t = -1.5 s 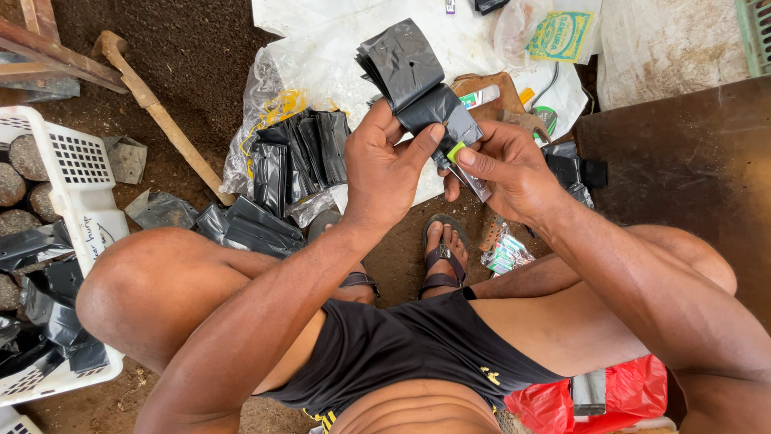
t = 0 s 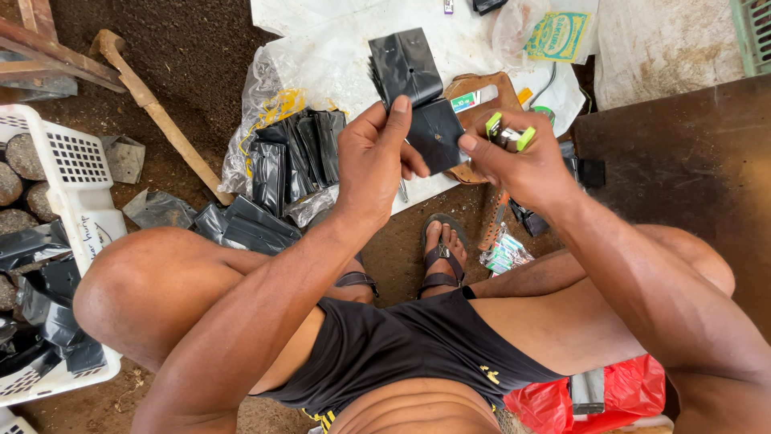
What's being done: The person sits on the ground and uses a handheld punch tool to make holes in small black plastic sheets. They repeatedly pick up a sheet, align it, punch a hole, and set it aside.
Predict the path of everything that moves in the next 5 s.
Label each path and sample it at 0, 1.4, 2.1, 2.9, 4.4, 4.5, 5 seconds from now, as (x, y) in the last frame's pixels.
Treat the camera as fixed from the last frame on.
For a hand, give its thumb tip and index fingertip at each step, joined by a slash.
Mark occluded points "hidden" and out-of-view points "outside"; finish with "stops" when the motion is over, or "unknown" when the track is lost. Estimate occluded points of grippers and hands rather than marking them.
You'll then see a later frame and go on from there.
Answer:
folded stack of black plastic bags: (417, 99) (413, 86) (411, 86) (418, 86) (175, 327) (178, 317) (178, 317)
small green-tipped metal stapler: (510, 136) (478, 157) (479, 159) (466, 168) (267, 196) (261, 210) (348, 118)
left hand: (406, 98)/(415, 130) (435, 133)/(422, 108) (437, 130)/(423, 108) (440, 132)/(427, 117) (200, 125)/(185, 154) (184, 148)/(154, 106) (298, 183)/(276, 158)
right hand: (463, 142)/(471, 151) (475, 134)/(457, 131) (482, 138)/(456, 138) (461, 150)/(448, 147) (252, 222)/(245, 207) (245, 237)/(231, 223) (335, 123)/(343, 125)

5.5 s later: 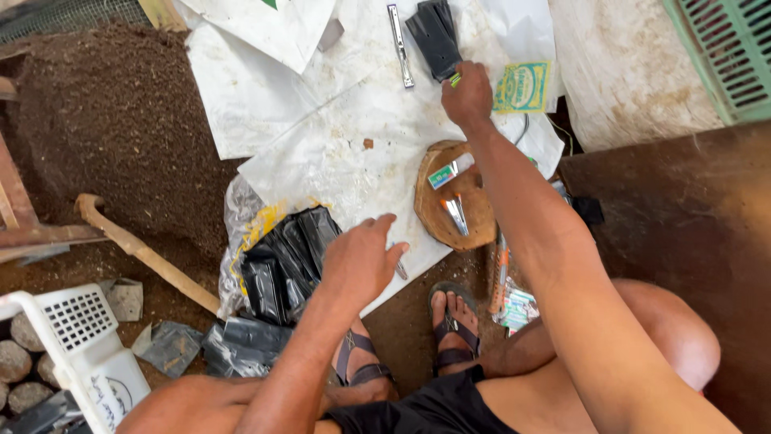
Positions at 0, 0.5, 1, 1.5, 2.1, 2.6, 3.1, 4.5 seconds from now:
small green-tipped metal stapler: (455, 81) (481, 65) (484, 56) (495, 93) (492, 112) (520, 101) (495, 105) (437, 136)
stack of black plastic bags with holes: (435, 39) (465, 38) (470, 29) (478, 64) (523, 59) (549, 37) (518, 56) (539, 3)
left hand: (403, 247)/(390, 218) (425, 260)/(411, 235) (434, 252)/(422, 224) (426, 187)/(408, 166) (437, 84)/(439, 80) (429, 79)/(435, 76) (432, 105)/(416, 77) (435, 74)/(431, 69)
right hand: (443, 79)/(456, 63) (455, 76)/(481, 63) (456, 74)/(480, 59) (472, 95)/(465, 96) (456, 124)/(459, 117) (484, 105)/(484, 98) (460, 106)/(465, 103) (427, 147)/(437, 123)

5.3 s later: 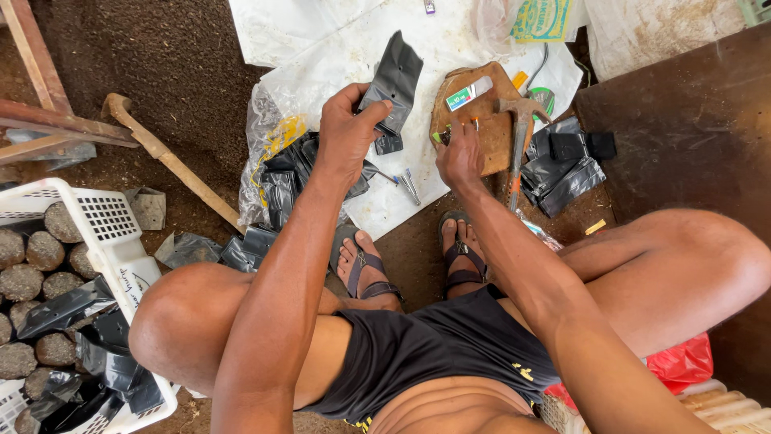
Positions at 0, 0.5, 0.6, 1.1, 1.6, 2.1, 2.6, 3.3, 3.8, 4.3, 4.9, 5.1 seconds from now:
stack of black plastic bags with holes: (393, 87) (390, 93) (397, 94) (430, 129) (434, 135) (436, 139) (435, 125) (430, 120) (428, 120) stops
left hand: (388, 103)/(389, 93) (381, 97)/(385, 99) (385, 101)/(390, 100) (434, 142)/(435, 145) (410, 137)/(427, 130) (405, 138)/(426, 136) (400, 139)/(417, 124) (415, 129)/(421, 125) (417, 125)/(423, 125) (410, 122)/(424, 113) (412, 121)/(425, 119) (421, 132)/(424, 115)
right hand: (440, 147)/(453, 122) (467, 92)/(471, 89) (477, 58)/(478, 59) (430, 166)/(457, 141) (456, 161)/(463, 133) (458, 141)/(466, 134) (441, 181)/(461, 121) (435, 129)/(458, 124) (441, 124)/(456, 119) (443, 141)/(423, 98) (449, 132)/(448, 120) (445, 133)/(449, 120)

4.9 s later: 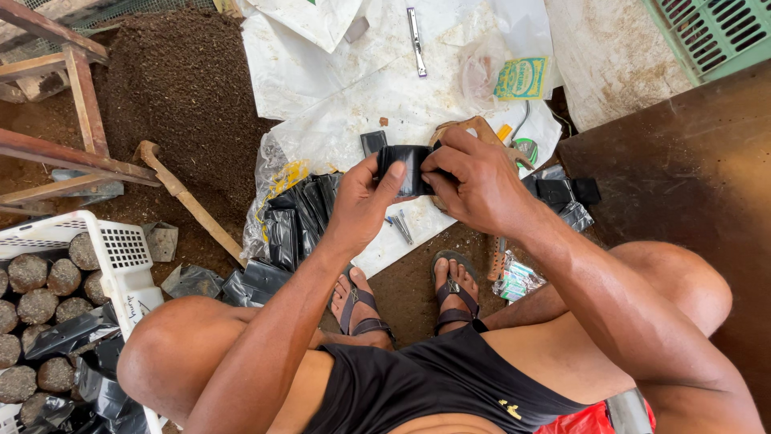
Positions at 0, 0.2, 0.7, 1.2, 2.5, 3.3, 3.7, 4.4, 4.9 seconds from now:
left hand: (400, 169)/(414, 168) (409, 179)/(413, 164) (391, 166)/(401, 161) (390, 164)/(403, 162) (388, 166)/(394, 156) (402, 186)/(399, 156) (392, 177)/(398, 163) (391, 179)/(399, 165) (404, 188)/(399, 161)
right hand: (433, 180)/(431, 169) (429, 180)/(431, 169) (406, 190)/(407, 143) (420, 169)/(429, 164) (424, 167)/(428, 154) (414, 174)/(421, 167) (404, 192)/(423, 172) (413, 177)/(431, 177) (416, 183)/(429, 176)

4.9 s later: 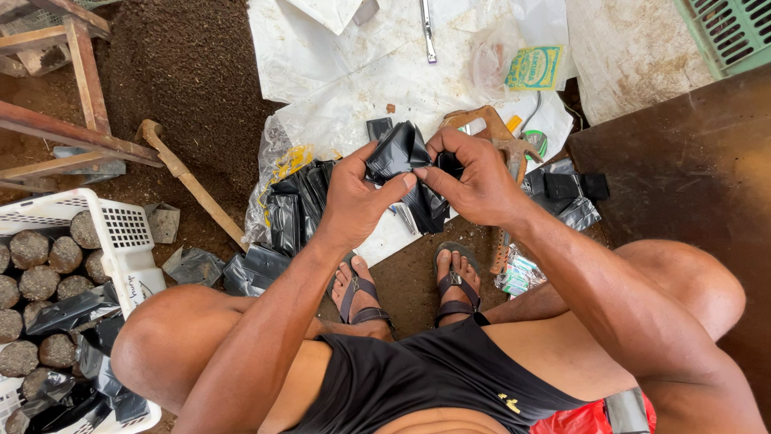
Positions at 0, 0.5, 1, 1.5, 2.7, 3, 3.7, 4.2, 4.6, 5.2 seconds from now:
left hand: (409, 177)/(405, 150) (394, 171)/(400, 144) (398, 170)/(406, 151) (387, 168)/(396, 147) (396, 168)/(402, 150) (400, 174)/(404, 150) (394, 171)/(392, 137) (395, 171)/(396, 141) stops
right hand: (421, 173)/(435, 166) (423, 160)/(416, 148) (421, 165)/(428, 166) (433, 158)/(435, 130) (421, 164)/(433, 162) (417, 166)/(432, 165) (421, 173)/(420, 158) (410, 197)/(431, 166) (419, 172)/(434, 165) (421, 162)/(433, 165)

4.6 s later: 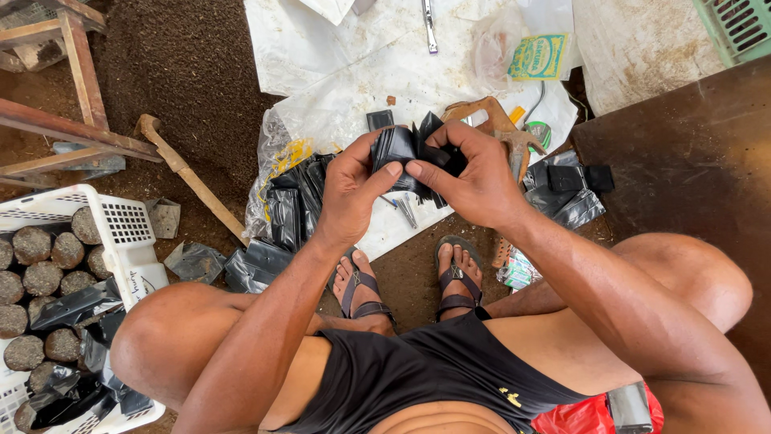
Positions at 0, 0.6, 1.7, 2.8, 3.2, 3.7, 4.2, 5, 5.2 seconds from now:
stack of black plastic bags with holes: (414, 157) (415, 160) (417, 163) (414, 172) (417, 176) (411, 186) (412, 186) (385, 174) (392, 178)
left hand: (397, 168)/(399, 134) (391, 169)/(398, 132) (385, 167)/(396, 135) (405, 186)/(410, 144) (394, 187)/(396, 135) (386, 166)/(384, 130) (401, 172)/(387, 128) (352, 165)/(354, 145) (359, 166)/(363, 152)
right hand: (419, 167)/(434, 159) (422, 156)/(433, 159) (428, 165)/(425, 148) (432, 171)/(434, 166) (440, 169)/(423, 137) (424, 176)/(422, 160) (423, 172)/(432, 141) (437, 185)/(410, 166) (424, 175)/(415, 170)

